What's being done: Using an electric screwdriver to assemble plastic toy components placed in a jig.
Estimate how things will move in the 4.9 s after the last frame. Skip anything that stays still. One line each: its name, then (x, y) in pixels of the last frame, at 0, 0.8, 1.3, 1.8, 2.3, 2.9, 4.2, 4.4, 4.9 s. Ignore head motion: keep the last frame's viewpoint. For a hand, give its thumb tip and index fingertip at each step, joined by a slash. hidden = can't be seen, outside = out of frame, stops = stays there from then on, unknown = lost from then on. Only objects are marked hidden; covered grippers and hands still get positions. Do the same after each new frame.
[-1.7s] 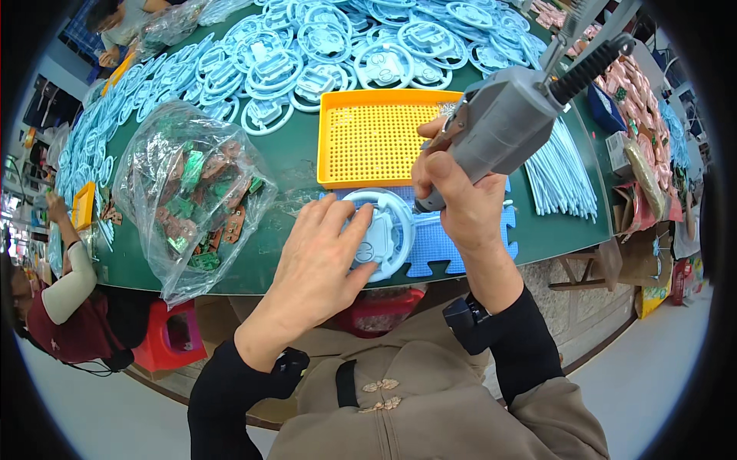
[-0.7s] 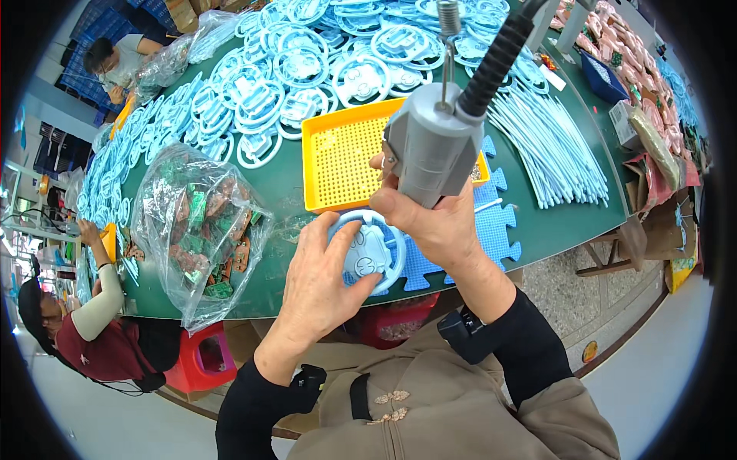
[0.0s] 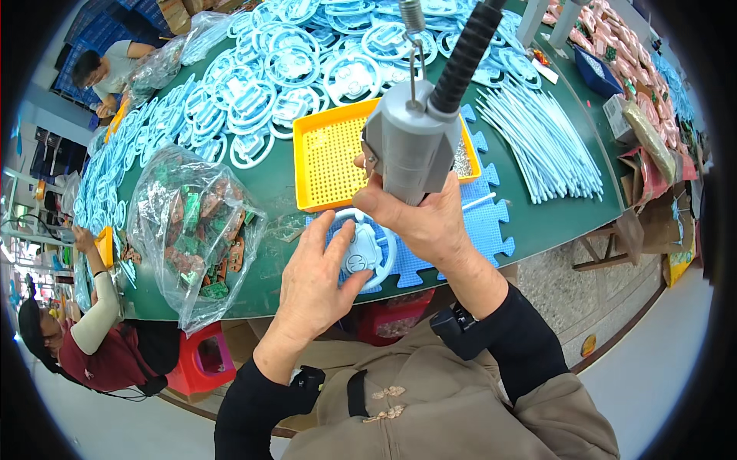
grey electric screwdriver: (412, 144) (340, 36) (333, 42) (343, 12) (372, 117) (364, 115) (327, 47) (325, 41) (398, 116)
light blue toy steering wheel with rod: (359, 250) (364, 250) (354, 263) (351, 249) (361, 246) (361, 247) (361, 243) (357, 240) (345, 255)
left hand: (363, 275)/(350, 228) (382, 290)/(376, 240) (351, 264)/(354, 242) (364, 270)/(331, 230) (372, 269)/(343, 227) (366, 274)/(344, 225) (373, 272)/(346, 218) (368, 271)/(337, 217) (341, 250)/(333, 239)
right hand: (353, 200)/(357, 169) (296, 55)/(306, 51) (293, 60)/(310, 58) (296, 16)/(299, 24) (315, 163)/(324, 144) (308, 176)/(329, 167) (293, 62)/(306, 64) (288, 57)/(300, 61) (381, 124)/(343, 114)

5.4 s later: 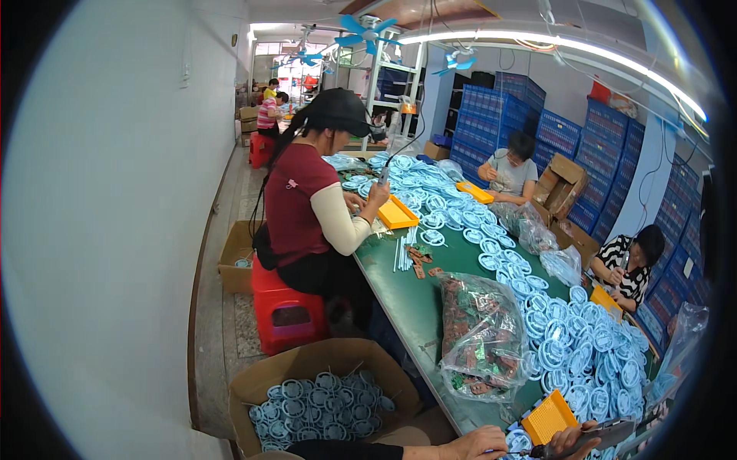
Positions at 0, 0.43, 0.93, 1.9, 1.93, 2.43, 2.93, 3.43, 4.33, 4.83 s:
grey electric screwdriver: (599, 437) (593, 451) outside (588, 445) (588, 445) (584, 442) (584, 428) (606, 384) (614, 387) (598, 440)
left hand: (504, 455)/(502, 452) outside/(497, 459) outside outside/(527, 432) outside/(526, 432) outside/(527, 432) outside/(527, 436) outside/(525, 437) outside/(527, 436) outside/(520, 456)
right hand: (597, 443)/(587, 420) outside/(584, 432) outside/(586, 451) (577, 448)/(566, 434) (576, 447)/(565, 434) (561, 441)/(551, 440) (572, 430)/(560, 429) (597, 377)/(592, 375) (609, 380)/(603, 375) (587, 442)/(577, 432)

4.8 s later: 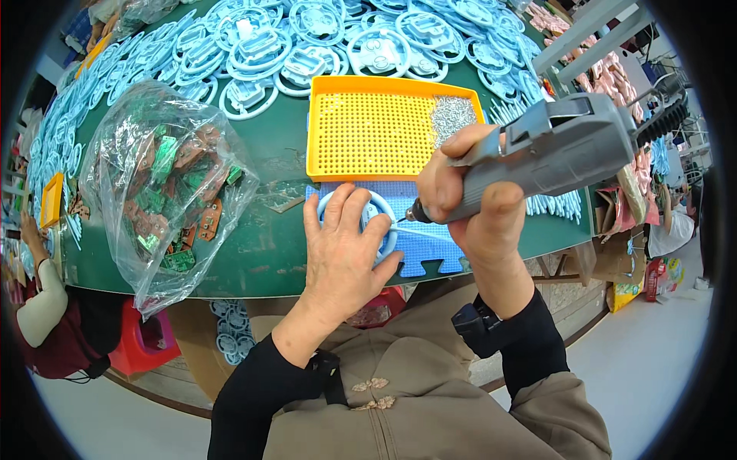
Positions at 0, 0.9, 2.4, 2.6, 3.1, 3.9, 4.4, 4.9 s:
grey electric screwdriver: (541, 152) (495, 167) outside outside (472, 33) (422, 129) (359, 189) (368, 124)
light blue toy steering wheel with rod: (358, 225) (358, 223) (376, 229) (380, 231) (373, 237) (378, 243) (343, 251) (376, 210)
left hand: (393, 258)/(387, 224) (389, 251)/(388, 226) (386, 270)/(359, 213) (386, 267)/(361, 217) (338, 195)/(325, 177) (379, 261)/(354, 213) (364, 255)/(331, 198) (381, 226)/(355, 190)
right hand: (517, 198)/(440, 140) (406, 212)/(409, 193) (344, 6)/(343, 15) (342, 5)/(342, 14) (506, 28)/(372, 23) (340, 197)/(328, 147) (285, 249)/(287, 199) (331, 145)/(332, 134)

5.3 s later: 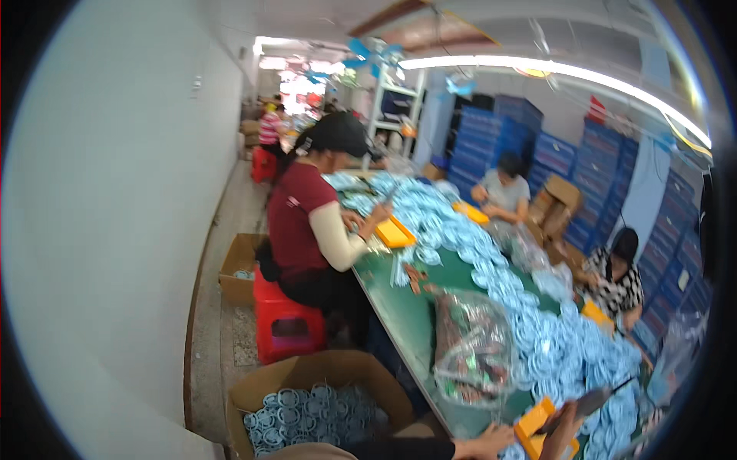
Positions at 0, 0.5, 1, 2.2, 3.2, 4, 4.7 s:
grey electric screwdriver: (579, 408) (595, 391) (585, 380) (582, 408) (577, 396) (588, 374) (586, 414)
left hand: outside/(516, 436) (494, 457)/(513, 429) (494, 457)/(511, 434) (497, 458)/(512, 433) (497, 459)/(514, 436) (497, 457)/(518, 430) (505, 440)/(511, 436)
right hand: (574, 399)/(570, 405) (583, 383)/(583, 380) (575, 370)/(571, 372) (574, 404)/(564, 399) (563, 395)/(552, 400) (582, 366)/(573, 368) (592, 419)/(570, 403)

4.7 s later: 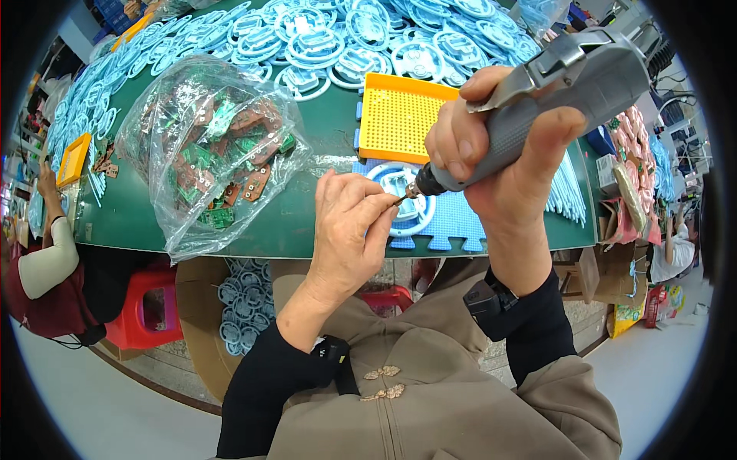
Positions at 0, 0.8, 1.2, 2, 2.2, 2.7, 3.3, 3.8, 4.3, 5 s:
grey electric screwdriver: (547, 109) (531, 167) (503, 185) (397, 176) (496, 139) (532, 129) (527, 142) (479, 88) (382, 15) (382, 15)
light blue toy steering wheel with rod: (400, 198) (399, 199) (396, 198) (377, 208) (353, 227) hidden hidden hidden hidden hidden
light blue toy steering wheel shell: hidden hidden hidden hidden hidden hidden (291, 11) (304, 28) (435, 217) (427, 204)
left hand: (388, 210)/(390, 201) (407, 240)/(390, 179) (410, 237)/(388, 177) (400, 224)/(400, 186) (368, 257)/(346, 201) (279, 261)/(266, 229) (285, 7)/(279, 7) (223, 9)/outside (390, 192)/(391, 202) (288, 194)/(277, 191)
right hand: (587, 131)/(456, 89) (518, 222)/(438, 167) (440, 237)/(420, 194) (376, 221)/(383, 181) (475, 178)/(477, 139) (516, 152)/(523, 134) (497, 150)/(502, 102) (480, 127)/(497, 81) (452, 220)/(452, 196) (483, 233)/(486, 204)

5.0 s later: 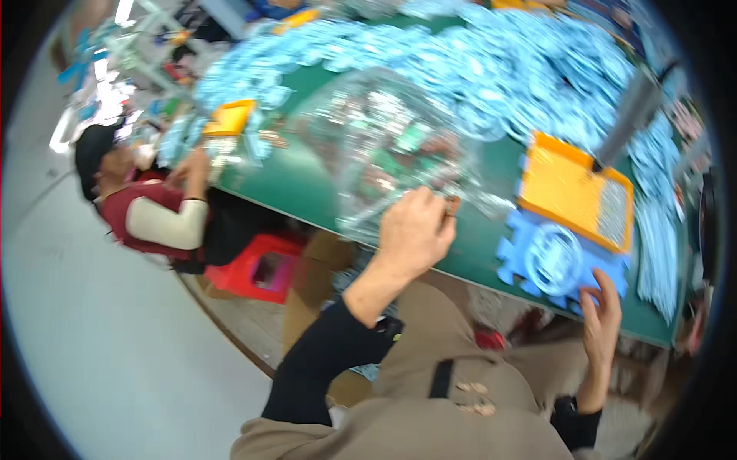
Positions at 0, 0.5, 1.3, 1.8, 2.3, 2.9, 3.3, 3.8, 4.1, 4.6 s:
light blue toy steering wheel shell: (553, 259) (553, 259) (541, 256) (541, 256) (538, 255) (536, 258) (539, 251) stops
small brown circuit board: (451, 207) (490, 249) (537, 253) (537, 254) (534, 253) (534, 254) (534, 246) stops
bunch of light blue plastic rods: (656, 253) (656, 253) (656, 253) (656, 253) (656, 253) (656, 253) (654, 253) (654, 254) (648, 259) (654, 223)
left hand: (446, 218)/(440, 212) (483, 248)/(487, 240) (535, 255)/(541, 251) (533, 256)/(540, 252) (527, 257)/(542, 250) (509, 289)/(530, 266) (517, 288)/(540, 264) (516, 289)/(537, 264) stops
right hand: (586, 297)/(595, 271) (577, 277)/(585, 255) (560, 255)/(562, 241) (560, 255)/(561, 242) (551, 261)/(558, 244) (541, 274)/(552, 245) (624, 243)/(651, 221) (636, 250)/(667, 232) (630, 266)/(658, 242) (644, 229)/(656, 203)

